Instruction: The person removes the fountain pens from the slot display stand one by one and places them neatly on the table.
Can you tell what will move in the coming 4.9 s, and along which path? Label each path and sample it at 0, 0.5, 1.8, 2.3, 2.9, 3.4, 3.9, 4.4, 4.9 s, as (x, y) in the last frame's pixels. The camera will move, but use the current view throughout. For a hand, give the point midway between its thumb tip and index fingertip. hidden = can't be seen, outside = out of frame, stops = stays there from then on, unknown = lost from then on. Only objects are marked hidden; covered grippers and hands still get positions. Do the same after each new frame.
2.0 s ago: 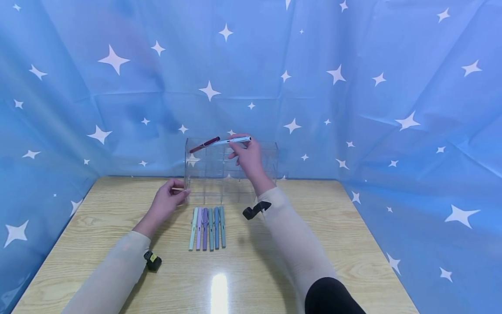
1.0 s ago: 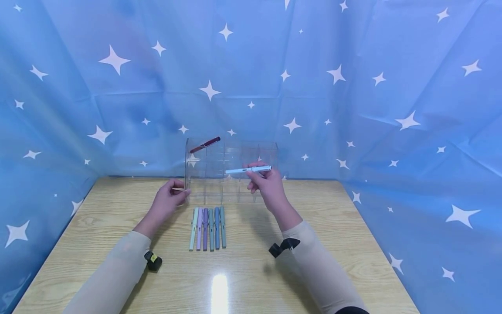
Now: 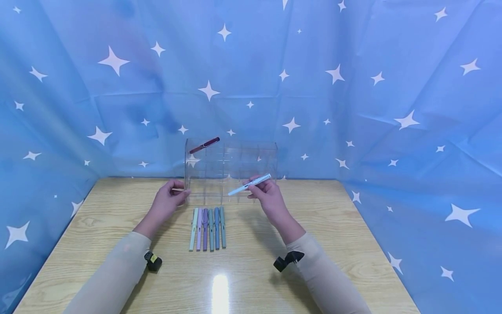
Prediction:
light blue fountain pen: (249, 185) (249, 189) (242, 208) (234, 224) (230, 226) stops
right hand: (255, 184) (256, 181) (249, 196) (239, 211) (233, 214) (233, 216) (236, 211) (237, 178) (226, 143)

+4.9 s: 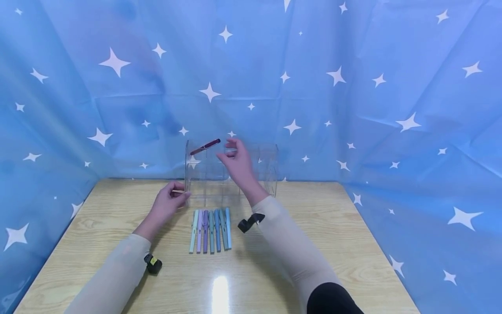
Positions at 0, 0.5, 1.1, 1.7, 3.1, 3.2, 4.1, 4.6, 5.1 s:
dark red fountain pen: (206, 147) (206, 147) (205, 146) (214, 143) (239, 179) (241, 181) (244, 197) (244, 201) (237, 217)
right hand: (227, 145) (216, 142) (207, 145) (217, 140) (244, 177) (246, 179) (253, 183) (251, 188) (242, 204)

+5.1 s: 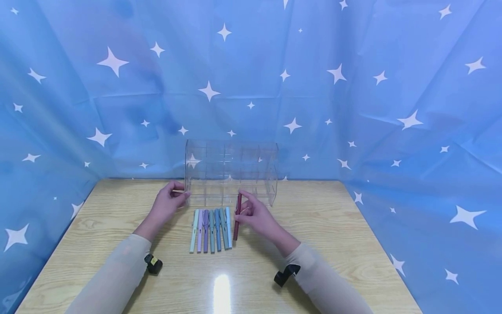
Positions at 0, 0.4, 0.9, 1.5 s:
dark red fountain pen: (238, 216) (237, 223) (235, 227) (234, 228)
right hand: (243, 204) (241, 210) (239, 215) (236, 223)

